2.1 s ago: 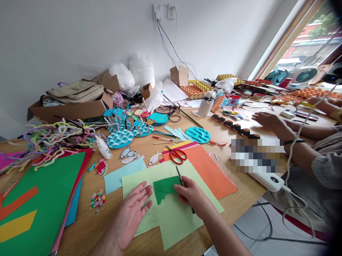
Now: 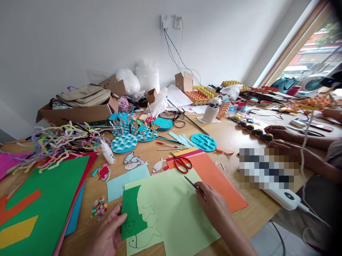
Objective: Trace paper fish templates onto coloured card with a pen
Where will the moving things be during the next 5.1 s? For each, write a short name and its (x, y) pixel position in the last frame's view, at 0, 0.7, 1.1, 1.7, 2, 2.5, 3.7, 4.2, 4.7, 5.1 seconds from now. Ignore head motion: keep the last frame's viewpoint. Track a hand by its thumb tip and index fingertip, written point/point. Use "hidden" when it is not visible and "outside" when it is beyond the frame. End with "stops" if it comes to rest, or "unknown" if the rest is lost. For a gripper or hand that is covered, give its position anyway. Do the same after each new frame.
dark green card scrap: (131, 212) (131, 210) (137, 204) (141, 196) (138, 209) (130, 217) (134, 214) stops
black pen: (194, 186) (192, 186) (194, 188) (197, 194) (197, 194) (191, 187) (193, 169) hidden hidden hidden
red-handled scissors: (181, 163) (181, 163) (181, 163) (181, 163) (181, 163) (181, 163) (181, 163) (179, 162) (151, 150) (149, 150)
left hand: (130, 213)/(129, 200) (129, 208)/(129, 198) (136, 199)/(135, 191) (127, 192)/(137, 189) (138, 217)/(139, 216) (128, 225)/(126, 212) (112, 216)/(115, 200) (109, 218)/(115, 202) unknown
right hand: (199, 191)/(193, 188) (199, 191)/(194, 191) (179, 185)/(176, 183) (158, 182)/(160, 185) (154, 195)/(157, 198) (200, 193)/(197, 193) (194, 172)/(192, 169) (185, 166)/(185, 166) (153, 154)/(154, 151) (150, 152)/(152, 148)

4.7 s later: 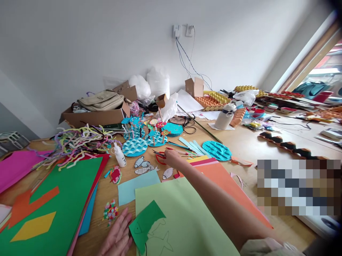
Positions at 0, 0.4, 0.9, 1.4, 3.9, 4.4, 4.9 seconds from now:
light green card sheet: (182, 220) (182, 220) (182, 220) (188, 220) (184, 222) (185, 227) (194, 233)
right hand: (163, 159)/(164, 156) (160, 157)/(162, 154) (165, 172)/(162, 169) (219, 193)/(217, 190) (213, 189)/(210, 188) (210, 191)/(208, 192) (210, 202)/(209, 199)

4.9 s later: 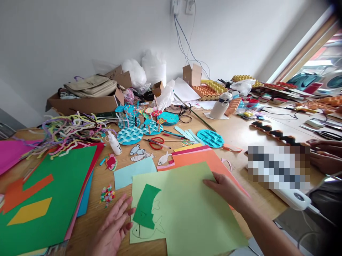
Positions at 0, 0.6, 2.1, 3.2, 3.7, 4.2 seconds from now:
dark green card scrap: (146, 206) (151, 197) (155, 200) (155, 205) (176, 218) (204, 225)
light green card sheet: (186, 210) (194, 207) (185, 186) (179, 194) (190, 195) (225, 204)
left hand: (127, 210)/(128, 195) (152, 235)/(161, 206) (148, 198)/(149, 182) (150, 201)/(149, 185) (177, 228)/(179, 220) (192, 231)/(195, 224)
right hand: (201, 183)/(200, 181) (206, 178)/(201, 174) (164, 182)/(158, 180) (203, 173)/(202, 171) unknown

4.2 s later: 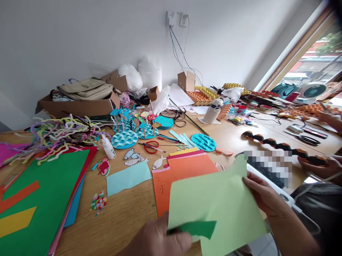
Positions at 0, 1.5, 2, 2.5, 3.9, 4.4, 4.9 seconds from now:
dark green card scrap: (197, 228) (169, 201) stops
black pen: (160, 150) (160, 150) hidden hidden (142, 146) (148, 147) (154, 148)
light green card sheet: (216, 206) (197, 195) stops
light blue card piece: (129, 178) (132, 176) (136, 174) (131, 175) (131, 175) (137, 173) (136, 174)
white paper fish template: (158, 164) (158, 164) (157, 163) (157, 161) (141, 151) (137, 153) (133, 155)
left hand: (185, 235)/(188, 228) (121, 193)/(129, 177) (133, 186)/(135, 172) (149, 227)/(154, 224) (149, 235)/(156, 234) (123, 188)/(128, 170) (124, 184)/(127, 171)
right hand: (241, 179)/(240, 175) (173, 168)/(169, 167) (162, 163)/(157, 161) (160, 159)/(156, 156) (143, 153)/(143, 148) (139, 155)/(139, 150) (135, 154)/(135, 150)

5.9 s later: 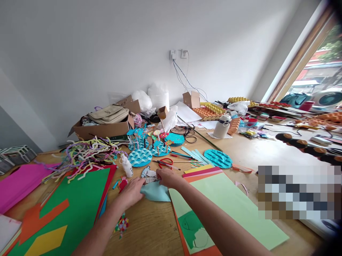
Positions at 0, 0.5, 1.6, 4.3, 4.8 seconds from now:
light blue card piece: (154, 191) (148, 184) (207, 178) (180, 228) (182, 229)
left hand: (140, 195)/(146, 188) (138, 185)/(139, 172) (163, 201)/(165, 186) unknown
right hand: (157, 181)/(157, 178) (163, 172)/(161, 172) (219, 187)/(224, 192) (185, 242)/(182, 250) (181, 174)/(179, 177)

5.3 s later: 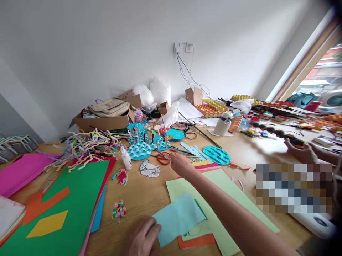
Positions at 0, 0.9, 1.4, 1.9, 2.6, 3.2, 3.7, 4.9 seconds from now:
black pen: (176, 169) (181, 184) (183, 188) (194, 179) (192, 175) (188, 175) (193, 178) (220, 180)
light blue card piece: (178, 219) (180, 217) (178, 219) (177, 211) (175, 203) (175, 204) (179, 203) (191, 195)
left hand: (148, 246)/(162, 230) (154, 243)/(167, 231) (157, 213)/(161, 193) (162, 207)/(162, 211) (162, 212)/(161, 198) (163, 221)/(162, 214) (152, 203)/(156, 202) (153, 195)/(155, 188)
right hand: (172, 161)/(169, 162) (192, 197)/(186, 193) (193, 200)/(186, 196) (194, 189)/(196, 191) (191, 181)/(193, 185) (188, 182)/(190, 185) (187, 185)/(190, 191) (209, 187)/(213, 192)

